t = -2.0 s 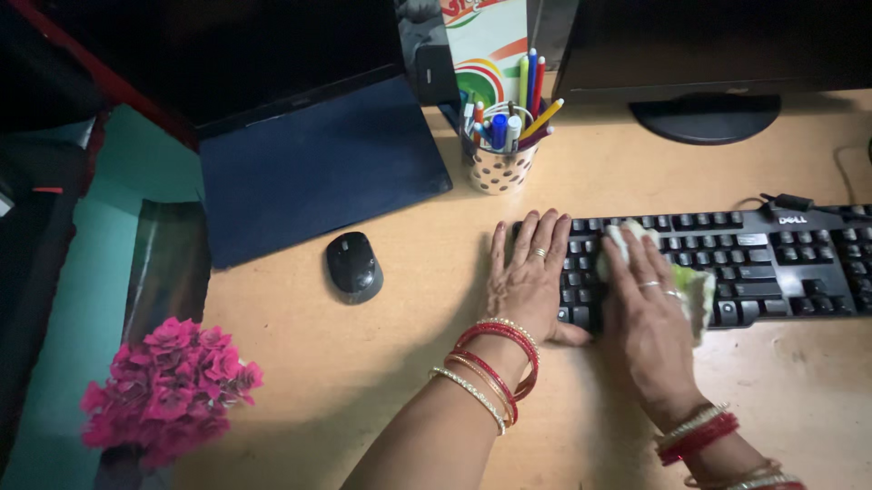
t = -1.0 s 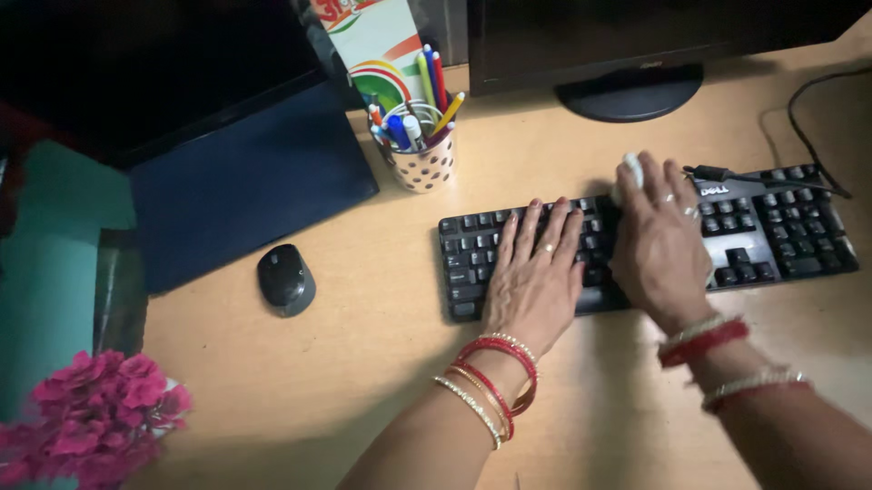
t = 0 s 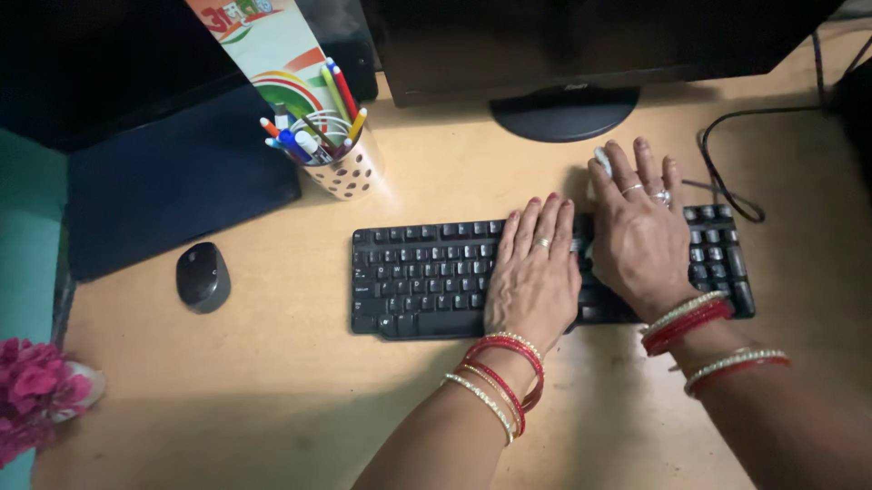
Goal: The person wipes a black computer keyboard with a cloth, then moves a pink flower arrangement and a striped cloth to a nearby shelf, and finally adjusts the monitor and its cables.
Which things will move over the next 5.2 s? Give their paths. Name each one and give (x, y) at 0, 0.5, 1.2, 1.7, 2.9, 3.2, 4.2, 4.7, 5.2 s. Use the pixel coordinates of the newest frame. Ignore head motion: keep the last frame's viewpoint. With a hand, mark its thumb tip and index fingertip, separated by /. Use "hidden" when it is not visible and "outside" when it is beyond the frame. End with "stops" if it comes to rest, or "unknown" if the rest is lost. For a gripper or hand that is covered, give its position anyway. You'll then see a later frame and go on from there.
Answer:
white and green cloth: (605, 177) (643, 210) (683, 187) (697, 204) (662, 247) (630, 251) (506, 234) (490, 230) (501, 239)
black Dell keyboard: (550, 272) (552, 270) (564, 268) (560, 268) (571, 274) (561, 274) (527, 264) stops
left hand: (573, 255)/(564, 201) (613, 227)/(613, 171) (629, 247)/(665, 202) (625, 240)/(665, 198) (570, 253)/(572, 200) (510, 266)/(511, 209) (436, 244)/(430, 197) (439, 246)/(434, 200) (437, 248)/(425, 194)
right hand: (590, 211)/(597, 159) (643, 267)/(635, 205) (706, 223)/(722, 156) (715, 213)/(742, 163) (610, 268)/(596, 225) (571, 263)/(575, 216) (465, 238)/(458, 198) (449, 247)/(449, 208) (448, 221)/(448, 191)

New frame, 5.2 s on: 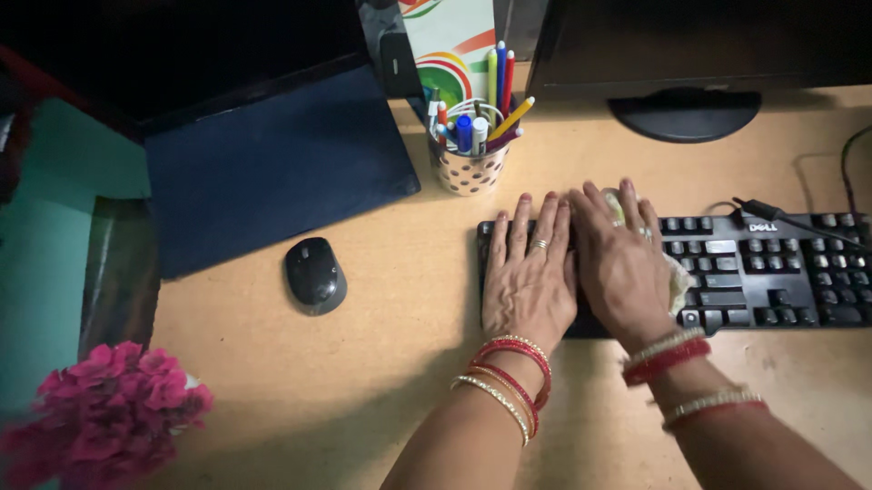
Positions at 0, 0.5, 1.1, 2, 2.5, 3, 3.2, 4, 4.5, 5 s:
white and green cloth: (640, 245) (627, 253) (633, 214) (598, 221) (632, 248) (644, 230) (641, 229) (623, 222) (635, 203) (647, 186)
left hand: (571, 253)/(560, 196) (570, 250)/(562, 199) (573, 253)/(566, 206) (576, 249)/(573, 198) (578, 249)/(574, 198) (576, 259)/(573, 204) (578, 265)/(581, 215) (583, 265)/(589, 207) stops
right hand: (579, 225)/(573, 195) (584, 281)/(592, 230) (582, 212)/(580, 198) (610, 186)/(612, 173) (592, 275)/(597, 233) (605, 205)/(606, 190) (599, 188)/(604, 182) (599, 244)/(608, 205) (597, 195)/(611, 210) (670, 135)/(636, 182)

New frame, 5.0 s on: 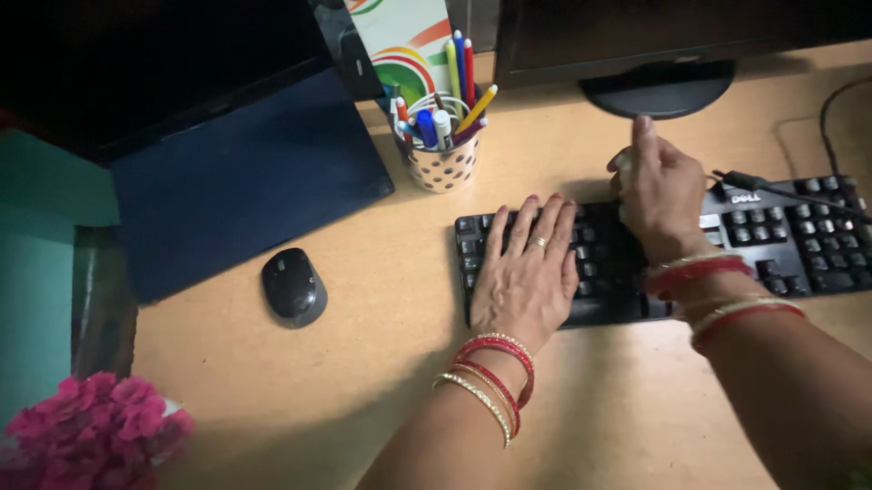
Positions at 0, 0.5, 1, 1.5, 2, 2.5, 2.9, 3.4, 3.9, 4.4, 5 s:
white and green cloth: (627, 170) (748, 191) (703, 211) (683, 196) (666, 182) (764, 235) (764, 218) (757, 202) (767, 186) (776, 170) (757, 206)
black Dell keyboard: (662, 253) (679, 252) (673, 254) (672, 258) (666, 260) (671, 259) (664, 256) (660, 256) (648, 258) (663, 254) (680, 253)
left hand: (572, 255)/(567, 200) (619, 247)/(604, 198) (687, 228)/(666, 189) (660, 244)/(662, 185) (657, 246)/(667, 178) (712, 224)/(691, 185) (750, 217)/(737, 160) (732, 226)/(736, 160) (726, 232)/(726, 170) (726, 225)/(729, 175) (690, 261)/(678, 203)
right hand: (644, 116)/(616, 167) (785, 158)/(752, 159) (689, 234)/(686, 186) (666, 196)/(677, 197) (674, 131)/(675, 167) (752, 216)/(765, 201) (747, 220)/(760, 172) (740, 193)/(756, 175) (740, 139)/(748, 163) (755, 184)/(796, 146) (736, 231)/(783, 209)

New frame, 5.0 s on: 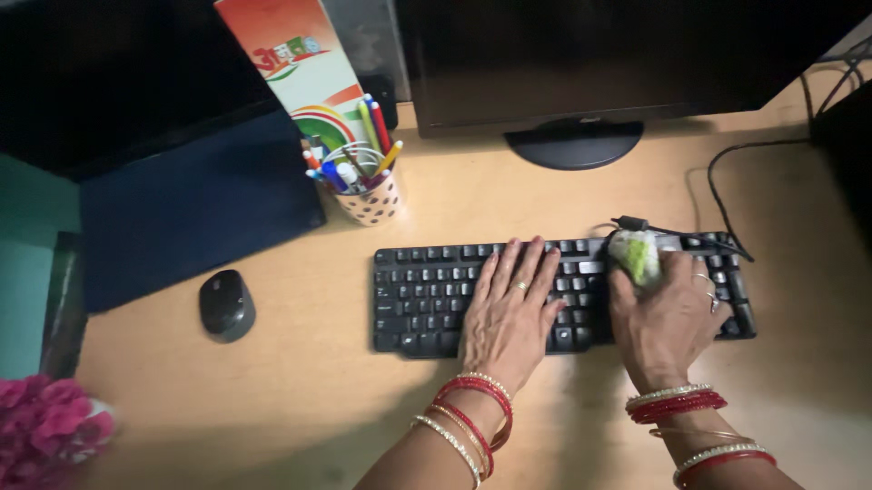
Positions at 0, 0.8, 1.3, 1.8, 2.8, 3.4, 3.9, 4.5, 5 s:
white and green cloth: (635, 256) (469, 251) (401, 239) (455, 263) (630, 254) (678, 221) (663, 208) (689, 225) (707, 285)
black Dell keyboard: (561, 294) (536, 288) (541, 286) (532, 279) (529, 280) (540, 283) (535, 283) (538, 279) (537, 274)
left hand: (561, 303)/(553, 250) (421, 277)/(404, 231) (392, 294)/(381, 235) (435, 278)/(425, 223) (602, 273)/(605, 219) (652, 250)/(650, 199) (654, 259)/(646, 203) (658, 248)/(653, 194) (651, 241)/(647, 192)
right hand: (616, 277)/(657, 259) (457, 282)/(478, 239) (411, 302)/(381, 249) (450, 318)/(434, 273) (644, 285)/(622, 245) (660, 246)/(687, 201) (652, 220)/(677, 205) (690, 258)/(699, 206) (692, 311)/(723, 269)

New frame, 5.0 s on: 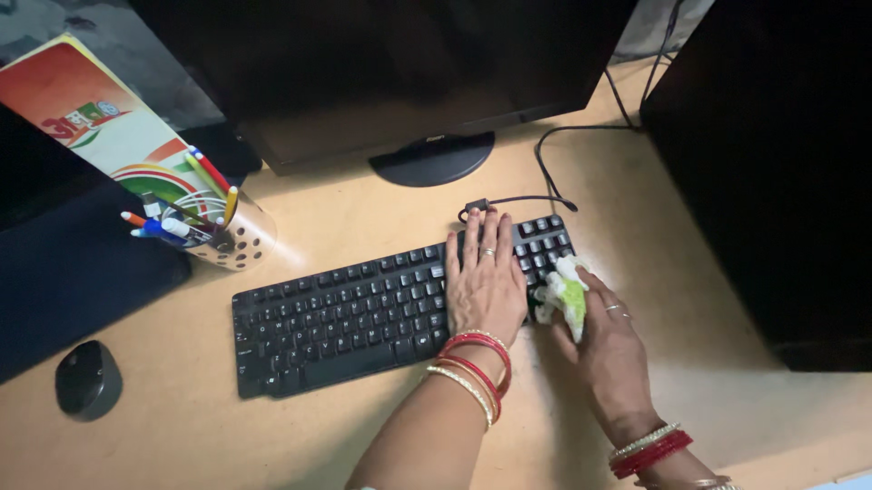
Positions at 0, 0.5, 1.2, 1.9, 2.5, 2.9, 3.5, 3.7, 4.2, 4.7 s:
white and green cloth: (565, 295) (544, 273) (525, 231) (531, 202) (532, 256) (528, 255) (479, 275) (454, 285) (338, 306) (222, 308)
black Dell keyboard: (411, 308) (407, 307) (409, 308) (411, 307) (406, 311) (409, 311) (419, 313) (411, 315) (382, 333) (353, 341)
left hand: (513, 260)/(502, 215) (512, 258)/(500, 213) (511, 260)/(498, 208) (513, 264)/(498, 207) (510, 261)/(499, 214) (497, 312)/(479, 253) (393, 339)/(377, 287) (358, 340)/(340, 290) (257, 343)/(209, 306) (264, 352)/(215, 310)
right hand: (556, 323)/(577, 279) (538, 299)/(544, 257) (518, 243)/(523, 211) (516, 199)/(532, 196) (527, 275)/(538, 217) (526, 273)/(534, 219) (452, 312)/(463, 250) (422, 324)/(452, 254) (290, 324)/(324, 286) (203, 319)/(224, 280)

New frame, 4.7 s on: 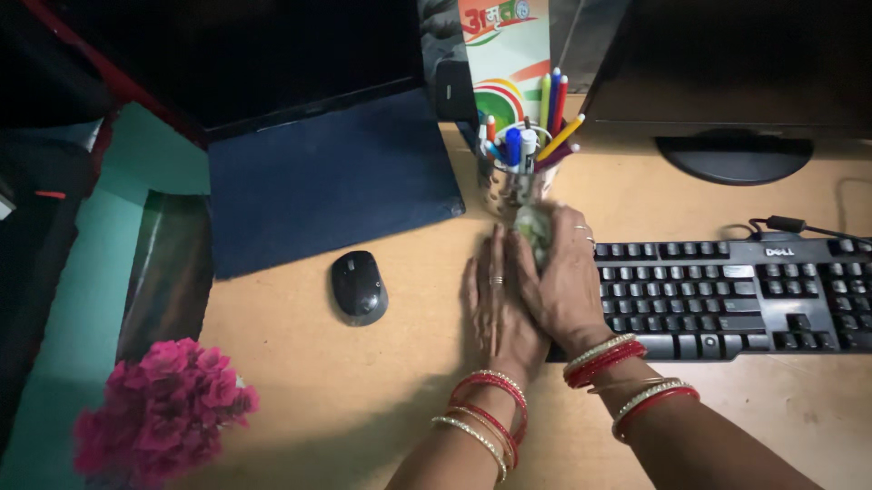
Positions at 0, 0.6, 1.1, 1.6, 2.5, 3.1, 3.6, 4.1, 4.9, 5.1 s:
white and green cloth: (534, 231) (554, 221) (664, 240) (649, 235) (761, 253) (842, 267) outside (832, 278) (675, 272) (651, 267)
black Dell keyboard: (708, 298) (712, 293) (721, 295) (734, 297) (716, 300) (721, 302) (712, 304) (724, 300) (734, 311) (727, 308)
left hand: (549, 286)/(514, 232) (535, 291)/(509, 230) (548, 277)/(515, 228) (569, 267)/(533, 222) (746, 288)/(736, 228) (816, 317)/(800, 244) (810, 317)/(790, 245) (764, 324)/(758, 277) (630, 314)/(617, 275) (607, 307)/(588, 256)
right hand: (516, 237)/(538, 204) (535, 248)/(533, 227) (679, 250)/(674, 221) (640, 253)/(670, 226) (773, 283)/(769, 254) outside outside (808, 321)/(824, 294) (658, 310)/(671, 289) (633, 306)/(652, 281)

